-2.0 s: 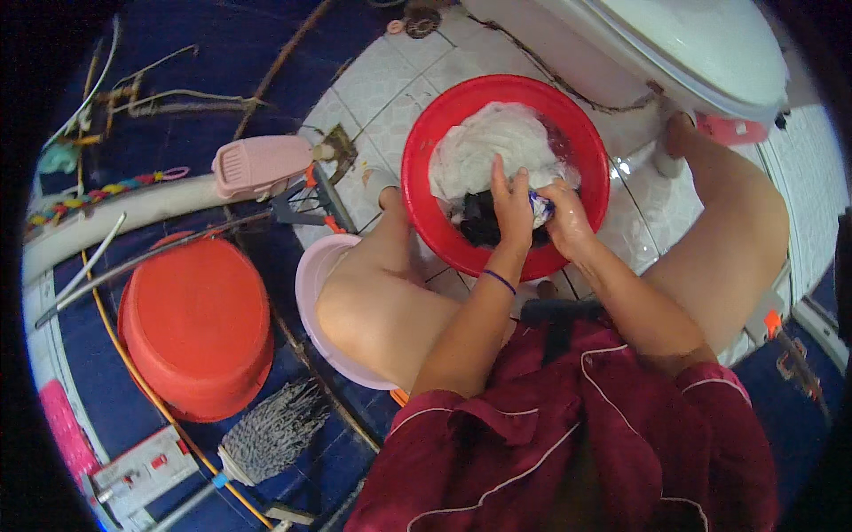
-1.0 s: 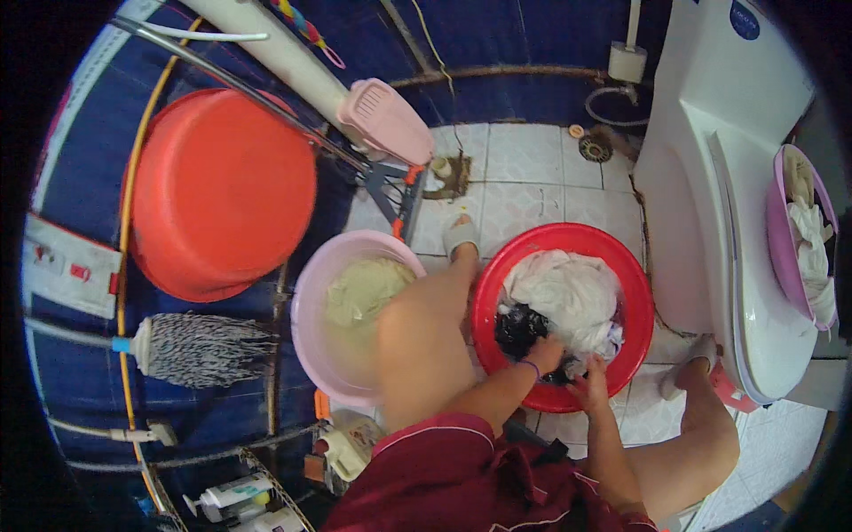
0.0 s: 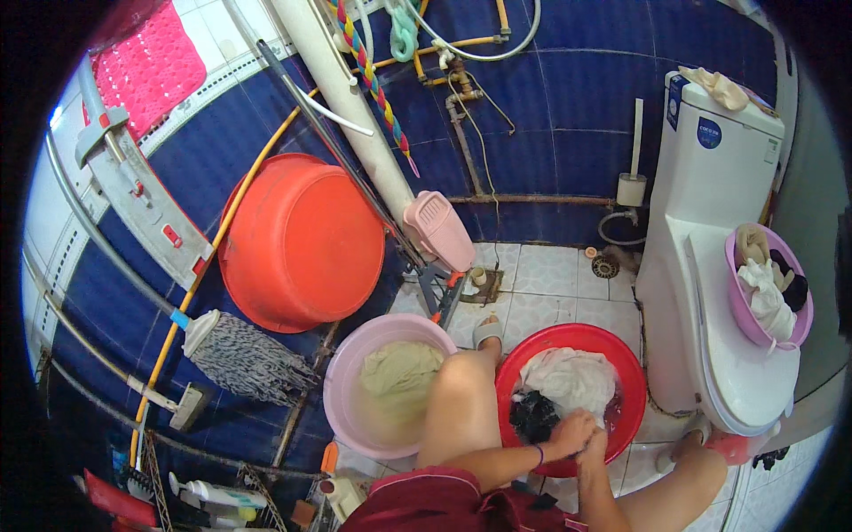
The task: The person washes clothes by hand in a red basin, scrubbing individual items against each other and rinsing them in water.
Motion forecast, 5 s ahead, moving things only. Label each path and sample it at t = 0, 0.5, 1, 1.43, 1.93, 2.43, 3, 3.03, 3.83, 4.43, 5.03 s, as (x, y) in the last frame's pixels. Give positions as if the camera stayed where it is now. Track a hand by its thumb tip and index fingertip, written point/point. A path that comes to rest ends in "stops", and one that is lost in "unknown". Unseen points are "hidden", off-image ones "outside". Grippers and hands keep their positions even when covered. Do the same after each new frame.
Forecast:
small white garment with purple trim: (595, 423) (594, 424) (600, 425) (587, 413) (606, 419) (606, 413) (584, 417) (586, 417) (586, 420) (615, 416) (589, 426)
left hand: (593, 423)/(591, 422) (577, 411)/(571, 412) (580, 443)/(580, 440) (585, 400)/(582, 387) (602, 425)/(607, 401) (607, 424)/(613, 399) (590, 397)/(586, 375) (591, 399)/(588, 376) (590, 401)/(586, 378) (575, 401)/(574, 400) (553, 431)/(555, 425)
right hand: (594, 424)/(589, 423) (606, 427)/(616, 415) (599, 434)/(588, 437) (603, 407)/(590, 401) (613, 408)/(599, 399) (611, 407)/(599, 395) (594, 406)/(582, 398) (597, 407)/(584, 398) (594, 407)/(581, 399) (583, 421)/(586, 422) (577, 430)/(571, 432)

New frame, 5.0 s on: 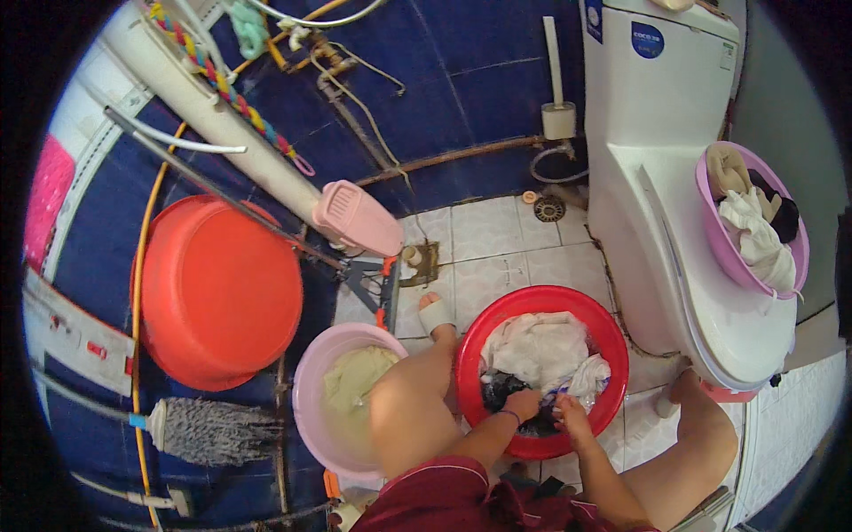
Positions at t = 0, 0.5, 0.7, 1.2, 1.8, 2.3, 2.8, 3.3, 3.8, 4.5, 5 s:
small white garment with purple trim: (578, 387) (577, 374) (592, 372) (590, 375) (568, 388) (575, 384) (573, 387) (556, 391) (568, 403) (551, 406) (563, 390)
left hand: (541, 399)/(541, 391) (580, 382)/(572, 373) (592, 400)/(593, 386) (589, 398)/(589, 375) (569, 379)/(565, 357) (573, 383)/(569, 387) (563, 391)/(558, 357) (541, 379)/(545, 349) (534, 414)/(539, 406) (564, 384)/(557, 378) (550, 369)/(546, 365)
right hand: (564, 397)/(560, 399) (591, 373)/(577, 366) (603, 370)/(587, 364) (591, 377)/(576, 369) (573, 387)/(563, 380) (580, 383)/(565, 383) (573, 389)/(573, 382) (579, 387)/(596, 374) (555, 412)/(557, 407) (569, 390)/(560, 386) (586, 382)/(585, 373)

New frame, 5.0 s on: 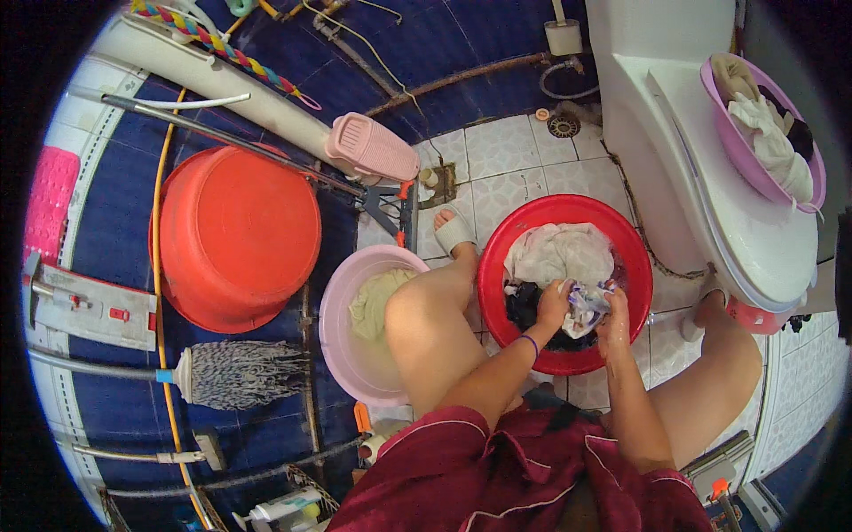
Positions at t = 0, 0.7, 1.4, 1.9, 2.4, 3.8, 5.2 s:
small white garment with purple trim: (584, 306) (601, 308) (599, 312) (580, 323) (601, 315) (590, 322) (590, 307)
left hand: (570, 285)/(566, 281) (585, 319)/(584, 297) (609, 322)/(603, 318) (574, 293)/(572, 300) (559, 332)/(570, 319) (595, 323)/(592, 308) (581, 301)/(574, 287)
right hand: (607, 296)/(605, 288) (599, 310)/(587, 317) (608, 302)/(597, 309) (601, 299)/(591, 299) (592, 318)/(605, 307) (600, 289)/(578, 294) (600, 308)/(603, 296)

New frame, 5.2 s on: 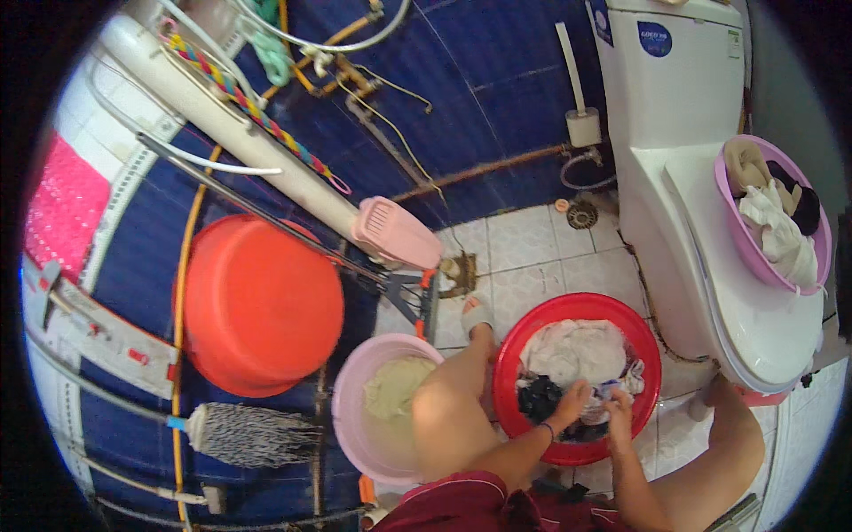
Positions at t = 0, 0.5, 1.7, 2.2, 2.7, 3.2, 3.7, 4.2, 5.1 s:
small white garment with purple trim: (604, 398) (617, 403) (635, 401) (603, 394) (609, 397) (591, 408) (596, 402) (599, 398) (605, 413)
left hand: (597, 392)/(590, 377) (585, 412)/(596, 398) (630, 411)/(625, 406) (600, 385)/(597, 379) (588, 392)/(590, 394) (586, 389)/(587, 395) (580, 374)/(574, 366) (606, 398)/(600, 390) (575, 425)/(584, 415)
right hand: (614, 400)/(618, 388) (610, 408)/(609, 406) (629, 395)/(619, 395) (614, 391)/(614, 390) (615, 400)/(613, 392) (605, 417)/(602, 404) (610, 397)/(598, 397) (604, 401)/(606, 386) (607, 415)/(616, 396)

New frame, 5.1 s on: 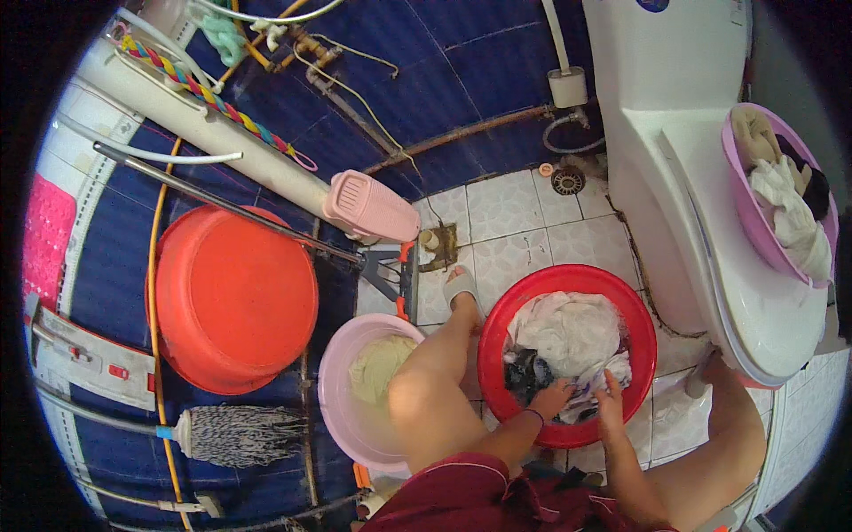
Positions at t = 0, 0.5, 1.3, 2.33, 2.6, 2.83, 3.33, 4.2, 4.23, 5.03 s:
small white garment with purple trim: (595, 387) (602, 383) (587, 385) (600, 380) (614, 374) (588, 384) (598, 385) (586, 374) (588, 374) (605, 395)
left hand: (565, 400)/(573, 388) (599, 387)/(594, 371) (579, 373)/(581, 354) (598, 384)/(599, 362) (606, 386)/(601, 362) (590, 364)/(581, 342) (601, 377)/(596, 353) (565, 364)/(563, 359) (570, 377)/(570, 365) (609, 413)/(609, 407)
right hand: (597, 392)/(606, 370) (609, 376)/(594, 379) (591, 375)/(584, 367) (594, 377)/(589, 370) (603, 374)/(595, 365) (590, 383)/(587, 371) (606, 378)/(597, 373) (591, 387)/(605, 380) (593, 388)/(608, 379) (615, 375)/(604, 375)

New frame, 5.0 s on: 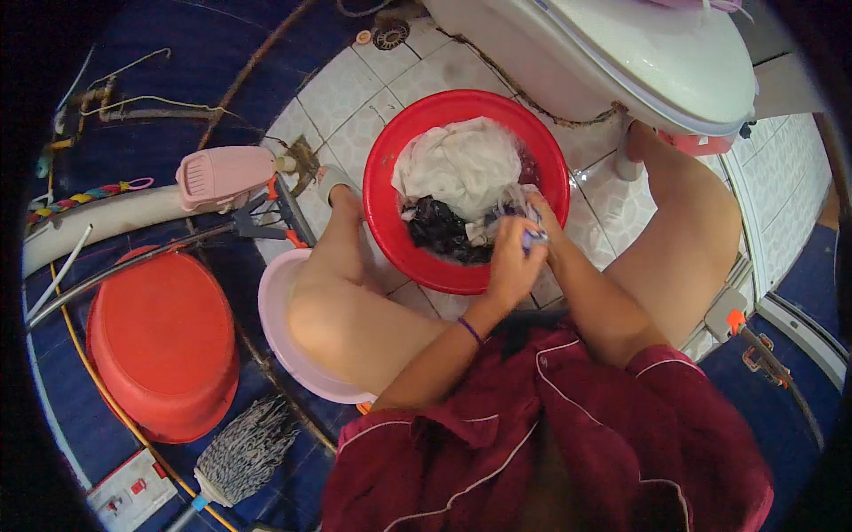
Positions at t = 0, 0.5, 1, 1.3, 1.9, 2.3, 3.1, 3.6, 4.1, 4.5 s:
small white garment with purple trim: (519, 219) (510, 215) (494, 227) (490, 231) (491, 210) (508, 202) (494, 226) (499, 213) (504, 210) (490, 229)
left hand: (531, 235)/(527, 229) (504, 219)/(500, 223) (478, 209)/(479, 212) (454, 200)/(479, 204) (470, 212)/(458, 203) (510, 217)/(496, 211) (487, 208)/(478, 209) (479, 215)/(466, 205) (506, 232)/(501, 222) (485, 215)/(476, 206)
right hand: (522, 195)/(511, 199) (504, 214)/(498, 209) (495, 218)/(487, 214) (497, 243)/(488, 238) (514, 209)/(504, 186) (507, 206)/(503, 206) (498, 217)/(491, 212) (511, 207)/(507, 196) (513, 211)/(509, 216) (504, 210)/(491, 210)

